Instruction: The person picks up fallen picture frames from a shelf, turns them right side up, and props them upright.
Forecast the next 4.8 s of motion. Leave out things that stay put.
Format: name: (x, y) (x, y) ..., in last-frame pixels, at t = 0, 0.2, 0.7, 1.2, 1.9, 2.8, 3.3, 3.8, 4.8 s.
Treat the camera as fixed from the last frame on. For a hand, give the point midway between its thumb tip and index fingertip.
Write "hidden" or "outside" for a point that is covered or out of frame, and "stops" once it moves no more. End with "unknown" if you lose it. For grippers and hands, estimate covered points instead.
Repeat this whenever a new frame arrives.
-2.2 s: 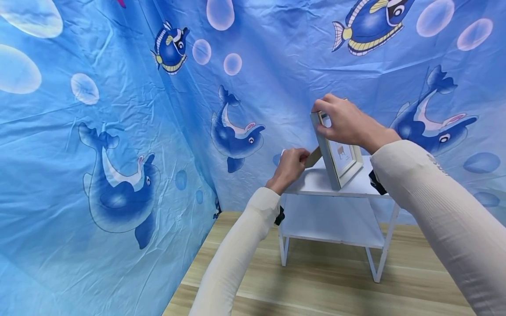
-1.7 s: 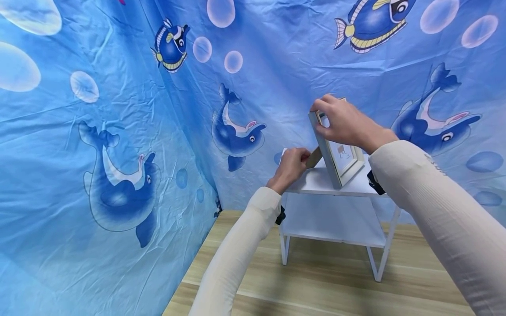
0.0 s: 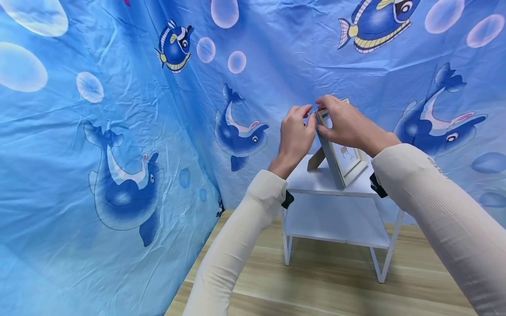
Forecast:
left hand: (311, 108) (317, 108) (324, 109) (329, 114) (333, 112) (332, 112) (331, 113) (329, 113) (325, 112)
right hand: (314, 115) (320, 114) (356, 118) unknown

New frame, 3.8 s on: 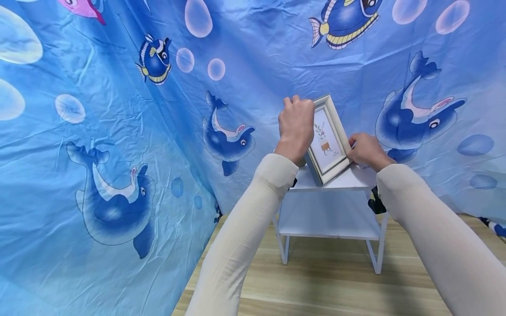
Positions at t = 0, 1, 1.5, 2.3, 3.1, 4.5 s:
left hand: (303, 113) (300, 112) (297, 111) (297, 110) (296, 110) (295, 105)

